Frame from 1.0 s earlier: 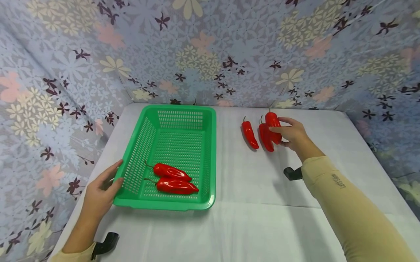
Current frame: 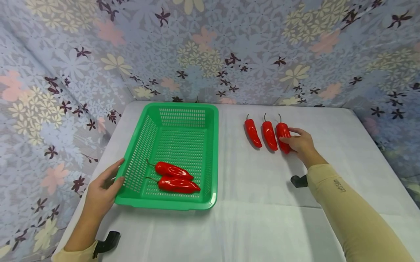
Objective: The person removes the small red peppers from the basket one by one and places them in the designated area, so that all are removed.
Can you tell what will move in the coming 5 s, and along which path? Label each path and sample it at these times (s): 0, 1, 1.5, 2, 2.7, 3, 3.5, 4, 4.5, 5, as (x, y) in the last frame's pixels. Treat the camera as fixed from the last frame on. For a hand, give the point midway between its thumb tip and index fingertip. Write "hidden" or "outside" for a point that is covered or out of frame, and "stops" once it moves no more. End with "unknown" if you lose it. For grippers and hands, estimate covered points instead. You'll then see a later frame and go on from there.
right hand: (291, 134) (297, 116) (287, 108) (270, 103) (235, 100) (223, 100) (203, 106) (188, 118) (183, 136) (179, 152)

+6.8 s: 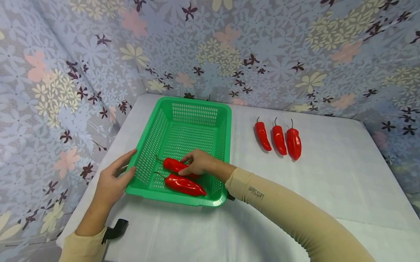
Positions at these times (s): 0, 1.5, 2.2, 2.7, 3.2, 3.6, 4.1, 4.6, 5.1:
red pepper: (180, 167) (194, 138) (216, 123) (242, 124) (274, 123) (298, 126) (320, 138) (315, 144) (312, 144)
right hand: (186, 168) (201, 140) (222, 125) (247, 124) (278, 125) (303, 127) (324, 136) (318, 143) (318, 144)

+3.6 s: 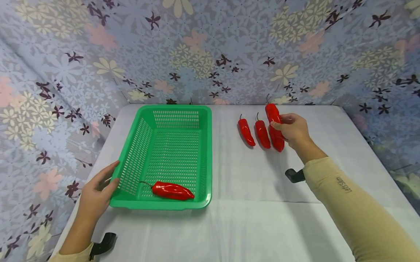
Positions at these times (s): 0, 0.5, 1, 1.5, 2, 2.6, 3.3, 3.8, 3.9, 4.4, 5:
red pepper: (274, 119) (297, 128) (294, 135) (291, 135) (296, 138) stops
right hand: (281, 120) (303, 126) (299, 134) (299, 135) (312, 120) (307, 113) (276, 105) (254, 110) (248, 112) (225, 123) (201, 138)

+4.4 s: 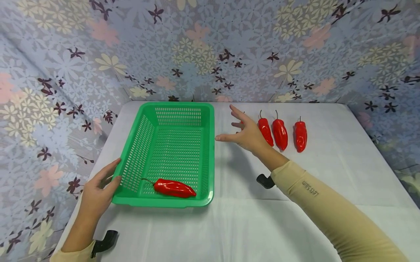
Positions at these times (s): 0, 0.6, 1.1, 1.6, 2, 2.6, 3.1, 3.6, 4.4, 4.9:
red pepper: (175, 188) (175, 188) (175, 188) (175, 188) (175, 188) (172, 187) (171, 184) (165, 168) (172, 153) (193, 141)
right hand: (228, 120) (204, 135) (181, 152) (172, 167) (170, 177) (170, 179) (170, 178) (167, 164) (176, 148) (198, 135)

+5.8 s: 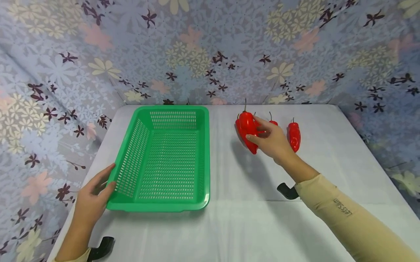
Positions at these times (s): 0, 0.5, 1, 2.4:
red pepper: (248, 131) (284, 129) (304, 134) (309, 141)
right hand: (256, 126) (291, 123) (311, 129) (321, 134)

